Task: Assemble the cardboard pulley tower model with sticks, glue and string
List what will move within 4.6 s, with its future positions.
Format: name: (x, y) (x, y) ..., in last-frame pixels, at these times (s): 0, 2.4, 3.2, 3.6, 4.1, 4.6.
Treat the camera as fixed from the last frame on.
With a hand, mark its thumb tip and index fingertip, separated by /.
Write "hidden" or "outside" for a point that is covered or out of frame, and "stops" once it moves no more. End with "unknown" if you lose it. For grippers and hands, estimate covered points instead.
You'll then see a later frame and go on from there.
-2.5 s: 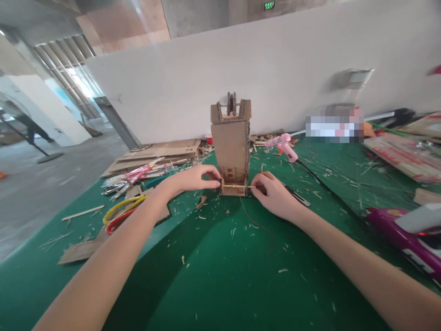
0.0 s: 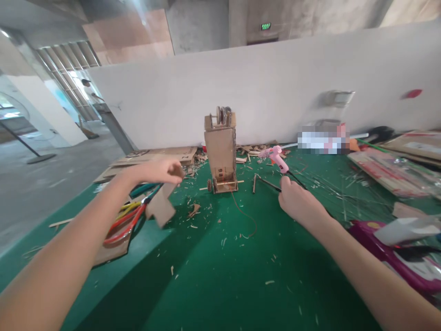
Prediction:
scissors with orange and yellow handles: (128, 218) (116, 182) (260, 193) (266, 178) (270, 192) hidden
T-shaped cardboard piece: (161, 206) (234, 236) (245, 246) (245, 246) (231, 237) (209, 188)
left hand: (180, 182)/(182, 173) (120, 176)/(136, 181) (251, 215)/(255, 194) (227, 208)/(213, 214) (236, 232)/(217, 225) (207, 189)/(204, 183)
right hand: (286, 193)/(282, 190) (231, 208)/(226, 208) (239, 210)/(241, 197) (253, 191)/(260, 184) (270, 177)/(259, 198) unknown

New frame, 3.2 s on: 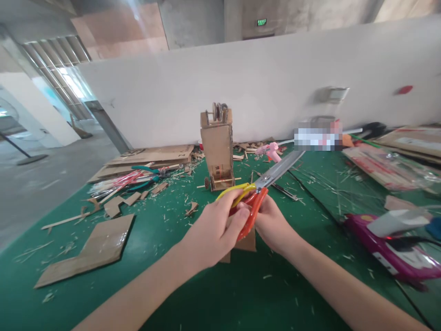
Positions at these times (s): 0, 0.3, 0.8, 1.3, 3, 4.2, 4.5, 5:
scissors with orange and yellow handles: (256, 189) (262, 174) (267, 188) hidden (265, 194) (259, 195) stops
T-shaped cardboard piece: (243, 242) (243, 242) (228, 234) (205, 185) (132, 207) stops
small cardboard cutout: hidden hidden hidden hidden (225, 193) (222, 161) (224, 164) (223, 165)
left hand: (247, 211)/(251, 191) (224, 205)/(210, 211) (234, 229)/(215, 222) (203, 187)/(200, 181) (156, 182)/(149, 180) (222, 160)/(221, 164) (225, 164)/(224, 168) (225, 164)/(224, 171)
right hand: (236, 207)/(238, 194) (249, 187)/(256, 181) (266, 173)/(256, 194) unknown

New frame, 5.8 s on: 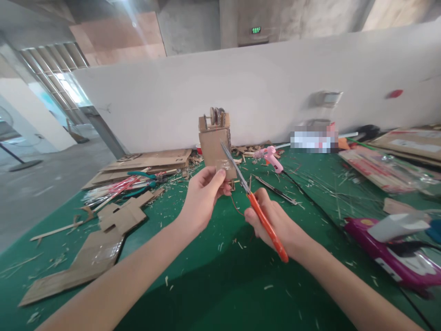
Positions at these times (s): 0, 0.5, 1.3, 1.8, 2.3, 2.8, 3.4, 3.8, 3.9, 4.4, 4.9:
scissors with orange and yellow handles: (256, 203) (258, 205) (257, 206) (268, 194) (268, 193) (274, 197) stops
small cardboard cutout: (225, 170) (220, 168) (214, 166) (201, 158) (222, 179) (230, 222) (229, 223) (229, 221) (228, 223) (226, 222) (229, 219)
long metal nail: hidden hidden hidden (250, 185) (250, 185) hidden hidden hidden hidden hidden (229, 218)
left hand: (226, 170)/(226, 176) (222, 167)/(221, 170) (214, 163)/(215, 166) (203, 158)/(197, 156) (222, 180)/(220, 174) (225, 218)/(226, 209) (217, 229)/(222, 225) (217, 228)/(223, 225) (217, 228)/(223, 225) (225, 228)/(220, 228) (231, 222)/(223, 217)
right hand: (243, 209)/(254, 209) (246, 214)/(246, 205) (246, 215)/(248, 204) (263, 195)/(280, 199) (271, 187)/(266, 186) (258, 172)/(254, 173) (229, 185)/(239, 199) (225, 184)/(236, 197) (224, 189)/(234, 202) (227, 190)/(235, 204) (241, 212)/(240, 220)

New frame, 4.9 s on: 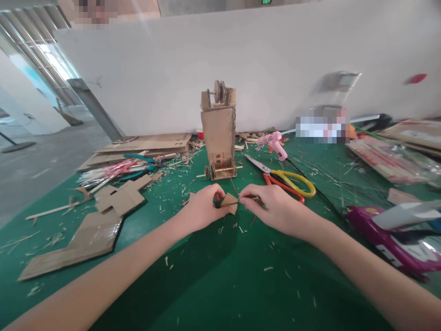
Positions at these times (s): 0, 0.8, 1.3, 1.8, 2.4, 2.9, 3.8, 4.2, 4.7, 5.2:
scissors with orange and yellow handles: (281, 178) (281, 178) (281, 178) (281, 178) (281, 178) (281, 178) (281, 178) (281, 178) (281, 178) (271, 176)
small cardboard cutout: (229, 204) (210, 185) (207, 183) (207, 181) (209, 181) (209, 177) (192, 176) (205, 179) (177, 169) (204, 169)
long metal nail: (231, 203) (217, 191) (213, 189) (212, 186) hidden hidden (221, 229) stops
left hand: (232, 207)/(224, 202) (212, 187)/(215, 185) (209, 187)/(213, 188) (206, 185)/(210, 187) (207, 188)/(212, 176) (204, 181)/(210, 173) (199, 180)/(200, 177) (208, 185)/(212, 178) (185, 168)/(183, 167) (209, 171)/(207, 168)
right hand: (244, 197)/(242, 206) (226, 197)/(225, 204) (222, 200)/(219, 203) (216, 187)/(214, 195) (217, 197)/(212, 194) (214, 182)/(211, 190) (219, 198)/(215, 182) (223, 189)/(226, 196) (241, 244)/(236, 251) (279, 188)/(279, 190)

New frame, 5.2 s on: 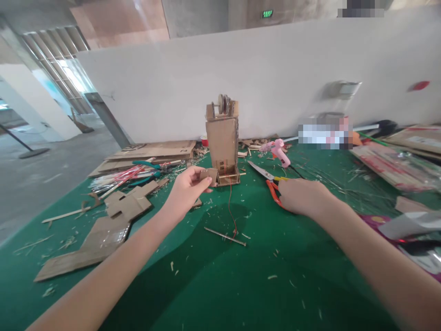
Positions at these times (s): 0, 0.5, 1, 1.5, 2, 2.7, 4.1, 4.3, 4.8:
scissors with orange and yellow handles: (274, 183) (276, 176) (258, 185) (257, 189) (257, 190) (254, 190) (259, 192) stops
small cardboard cutout: (209, 177) (226, 162) (222, 157) (218, 156) (221, 158) (221, 159) (224, 160) (221, 160) (220, 157)
left hand: (214, 178)/(212, 175) (233, 162)/(228, 162) (225, 159)/(221, 159) (223, 158)/(220, 160) (226, 159)/(223, 163) (225, 160)/(225, 163) (230, 160)/(228, 166) (229, 161)/(227, 165) (228, 155)/(223, 166)
right hand: (283, 195)/(283, 196) (279, 182)/(288, 181) (250, 189)/(248, 197) (249, 202)/(243, 196) (248, 202)/(245, 196) (246, 200)/(256, 203) (248, 200)/(256, 203) (249, 199)/(261, 204) (251, 200)/(252, 201)

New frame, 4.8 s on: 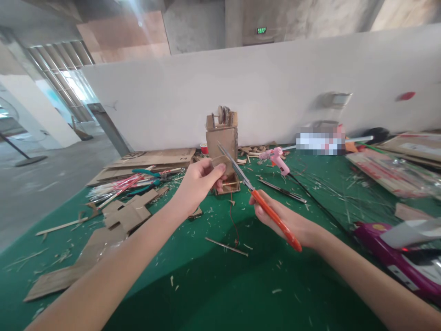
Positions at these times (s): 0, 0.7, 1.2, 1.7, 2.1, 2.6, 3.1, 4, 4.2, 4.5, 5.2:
right hand: (252, 209)/(253, 209) (251, 209)/(259, 214) (249, 209)/(259, 214) (252, 210)/(253, 211) (249, 208)/(259, 214) (251, 214)/(258, 216) (250, 211)/(260, 216) (251, 212)/(260, 216) (255, 213)/(255, 215) (253, 213)/(254, 214) (250, 213)/(258, 216)

